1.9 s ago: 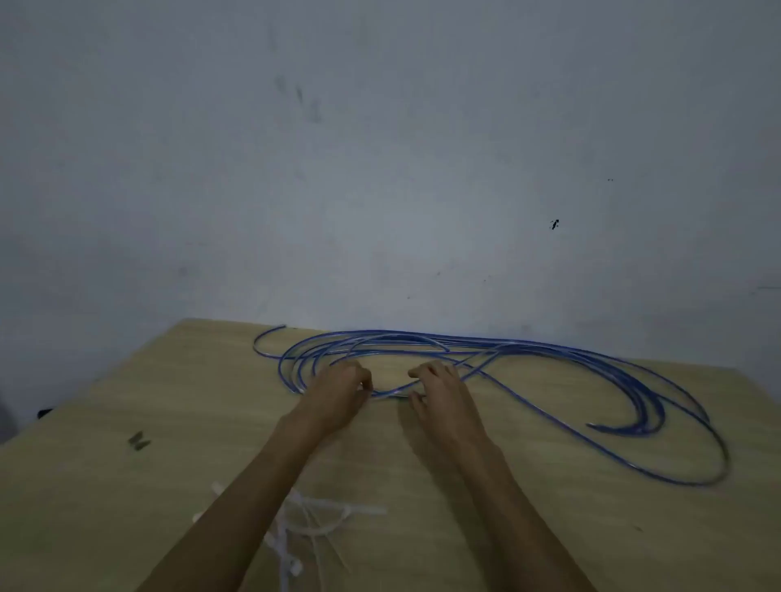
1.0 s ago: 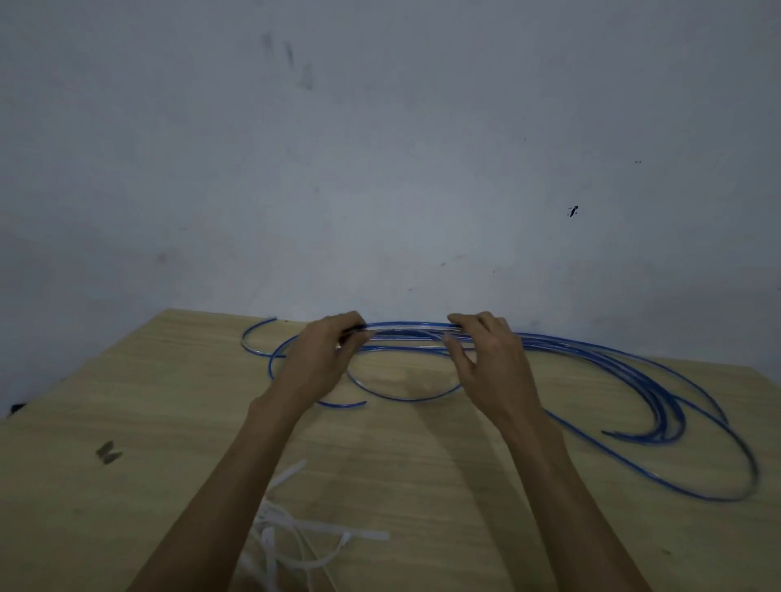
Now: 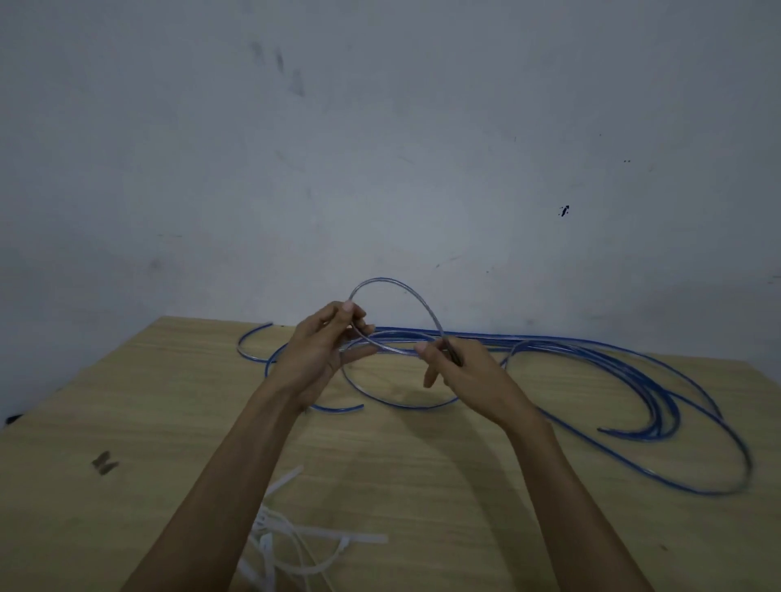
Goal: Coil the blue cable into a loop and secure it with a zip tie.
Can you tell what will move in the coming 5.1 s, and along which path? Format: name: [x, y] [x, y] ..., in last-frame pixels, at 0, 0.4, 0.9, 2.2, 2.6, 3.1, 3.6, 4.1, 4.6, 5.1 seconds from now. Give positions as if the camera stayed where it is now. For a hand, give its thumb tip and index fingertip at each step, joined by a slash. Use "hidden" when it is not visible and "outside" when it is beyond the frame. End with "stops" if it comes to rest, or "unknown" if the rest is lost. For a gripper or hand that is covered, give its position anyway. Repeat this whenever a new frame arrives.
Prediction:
blue cable: [421, 305] [402, 374] [422, 347] [374, 313] [338, 344] [358, 343] [395, 349] [421, 356] [382, 287] [396, 299]
left hand: [353, 306]/[366, 320] [375, 321]/[390, 339] [370, 346]/[391, 337] [362, 286]/[374, 306] [234, 306]/[244, 305] [295, 287]/[321, 313] [375, 324]/[376, 338] [394, 364]/[391, 378] [402, 317]/[408, 340] [368, 295]/[395, 306]
right hand: [416, 343]/[421, 364] [427, 362]/[428, 371] [467, 333]/[463, 314] [394, 336]/[398, 352] [408, 352]/[419, 362] [401, 341]/[403, 335] [436, 361]/[456, 371] [476, 371]/[468, 393] [449, 319]/[439, 299] [415, 326]/[388, 321]

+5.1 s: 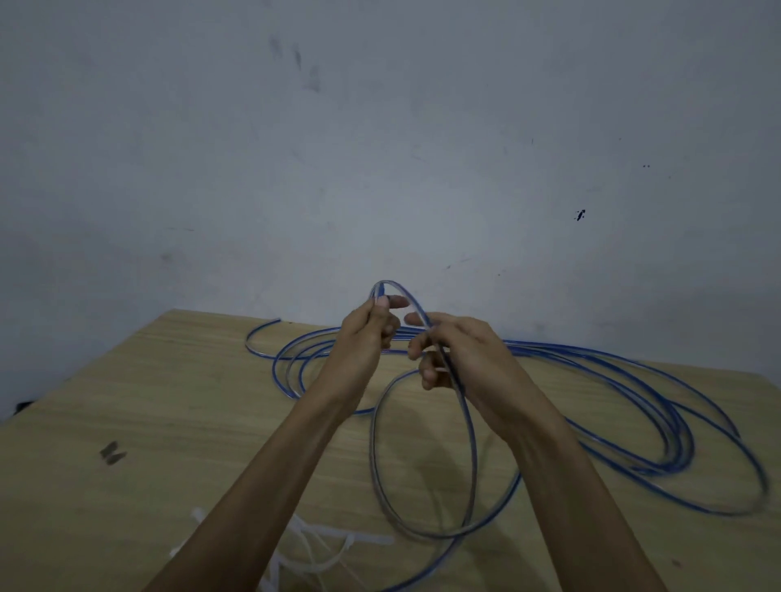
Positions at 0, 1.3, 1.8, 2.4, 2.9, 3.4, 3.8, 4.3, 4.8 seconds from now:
blue cable: [409, 299] [407, 311] [414, 328] [414, 328] [410, 330] [415, 328] [409, 350] [403, 367] [397, 367]
left hand: [381, 294]/[407, 306] [374, 280]/[376, 298] [390, 298]/[392, 315] [389, 294]/[390, 322] [397, 303]/[394, 321] [388, 304]/[403, 308] [393, 291]/[383, 331] [392, 301]/[399, 317] [384, 304]/[377, 329]
right hand: [428, 326]/[400, 321] [445, 356]/[438, 360] [448, 330]/[466, 292] [450, 321]/[434, 302] [456, 298]/[428, 309] [439, 315]/[432, 312] [439, 301]/[420, 314] [416, 316]/[411, 320] [404, 325]/[401, 298]

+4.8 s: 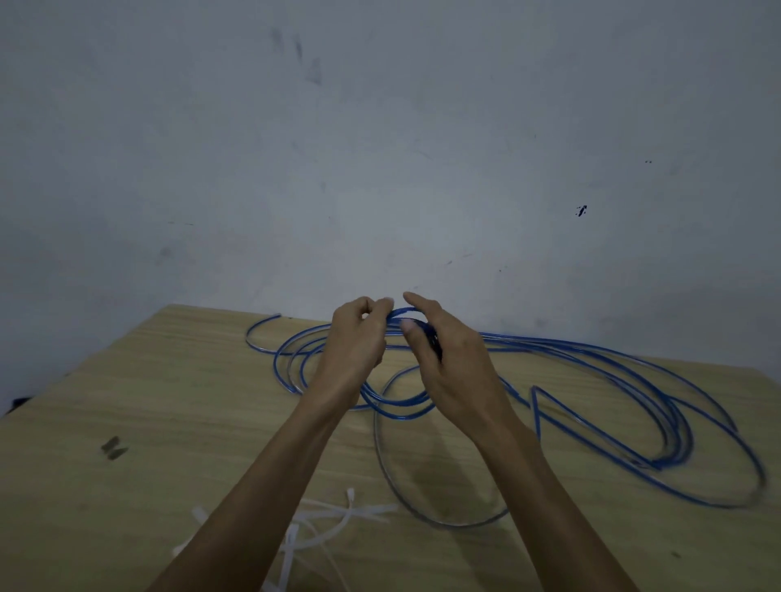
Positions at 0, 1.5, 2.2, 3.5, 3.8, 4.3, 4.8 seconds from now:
blue cable: [400, 363] [415, 362] [437, 362] [431, 385] [432, 380] [441, 362] [440, 363]
left hand: [387, 299]/[380, 324] [389, 294]/[390, 335] [415, 304]/[413, 339] [425, 326]/[429, 359] [419, 315]/[432, 352] [412, 313]/[412, 352] [409, 315]/[414, 343]
right hand: [408, 320]/[404, 293] [419, 320]/[421, 332] [482, 308]/[457, 320] [439, 323]/[436, 354] [453, 318]/[447, 352] [472, 299]/[462, 343] [474, 307]/[461, 347]

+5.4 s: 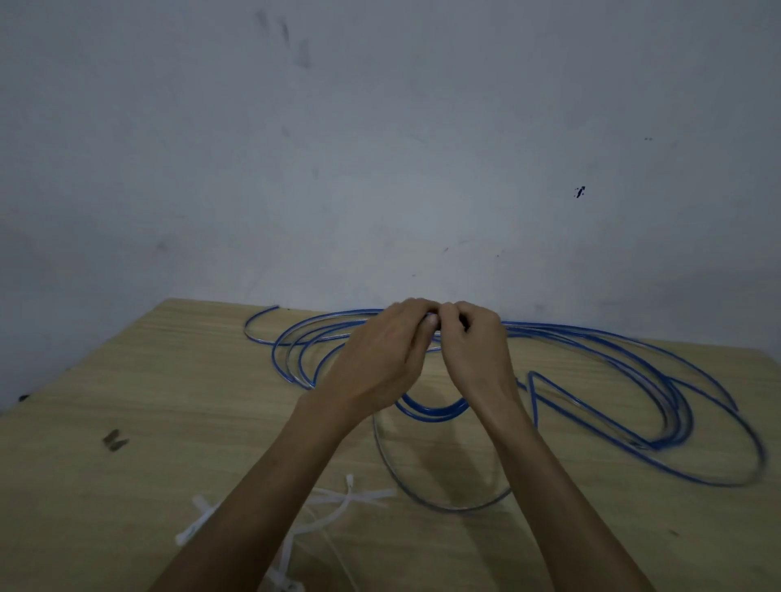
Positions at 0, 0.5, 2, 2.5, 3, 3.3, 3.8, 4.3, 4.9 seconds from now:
blue cable: [434, 370] [357, 380] [298, 384] [327, 405] [339, 423] [351, 434] [348, 436] [342, 430] [342, 430]
white zip tie: [325, 521] [325, 521] [334, 476] [333, 384] [330, 363] [343, 374] [358, 392] [358, 391] [356, 385]
left hand: [431, 316]/[444, 316] [354, 334]/[343, 356] [269, 335]/[291, 364] [302, 352]/[317, 386] [326, 363]/[341, 378] [343, 367]/[354, 386] [347, 374]/[353, 393] [344, 373]/[347, 388] [342, 369]/[351, 383]
right hand: [445, 307]/[441, 339] [373, 346]/[368, 336] [374, 470]/[366, 469] [353, 382]/[352, 386] [343, 385]/[341, 361] [354, 366]/[358, 346] [364, 348]/[363, 352] [361, 348]/[357, 358] [368, 347]/[360, 351]

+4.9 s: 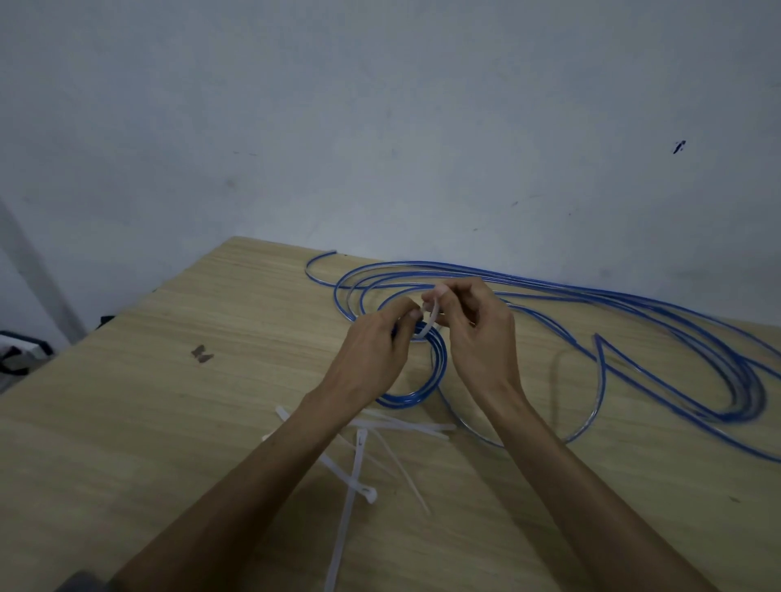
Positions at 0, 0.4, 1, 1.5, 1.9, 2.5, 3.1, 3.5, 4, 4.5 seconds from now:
blue cable: [410, 365] [408, 365] [421, 373] [428, 387] [437, 383] [440, 392] [461, 399] [452, 400] [460, 402] [453, 399]
white zip tie: [431, 323] [431, 325] [428, 327] [444, 327] [455, 331] [454, 336] [472, 337] [462, 330] [480, 332] [466, 327]
left hand: [414, 309]/[420, 324] [414, 308]/[421, 318] [419, 309]/[427, 329] [435, 319]/[438, 343] [437, 318]/[448, 327] [444, 320]/[455, 339] [460, 335]/[457, 367] [447, 331]/[449, 365] [466, 343]/[472, 358] [454, 341]/[459, 358]
right hand: [444, 289]/[435, 292] [437, 293]/[430, 295] [431, 296]/[428, 300] [456, 285]/[455, 300] [451, 287]/[454, 299] [445, 293]/[445, 301] [469, 279]/[470, 292] [459, 278]/[460, 289] [475, 276]/[477, 291] [471, 275]/[469, 293]

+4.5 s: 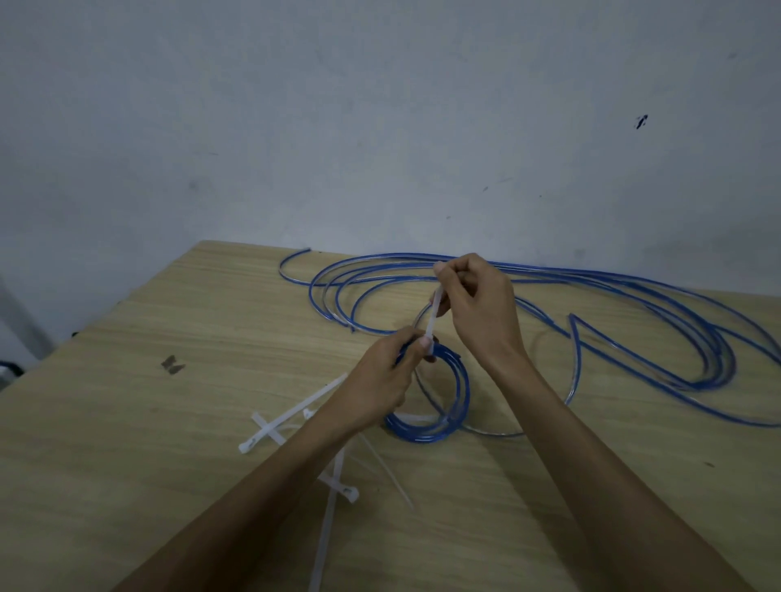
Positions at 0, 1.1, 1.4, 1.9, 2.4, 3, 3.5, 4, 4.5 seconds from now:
blue cable: [426, 392] [355, 318] [269, 328] [148, 352] [165, 307] [177, 296] [167, 302] stops
white zip tie: [433, 317] [325, 258] [219, 270] [98, 311] [131, 288] [140, 289] [149, 290] stops
blue cable: [503, 435] [503, 435] [503, 435] [503, 435] [503, 435] [503, 435] [503, 435] [503, 435] [534, 420]
left hand: [429, 332]/[435, 348] [337, 282]/[343, 287] [243, 298]/[255, 308] [122, 328]/[115, 339] [131, 301]/[127, 298] [166, 283]/[170, 281] [382, 344]/[388, 338] [440, 392]/[445, 390] [443, 381]/[450, 379]
right hand: [441, 264]/[441, 282] [380, 305]/[378, 288] [297, 297]/[289, 309] [181, 323]/[189, 324] [196, 282]/[204, 285] [214, 279]/[219, 287] [411, 339]/[415, 350] [494, 335]/[493, 344] [497, 331]/[495, 338]

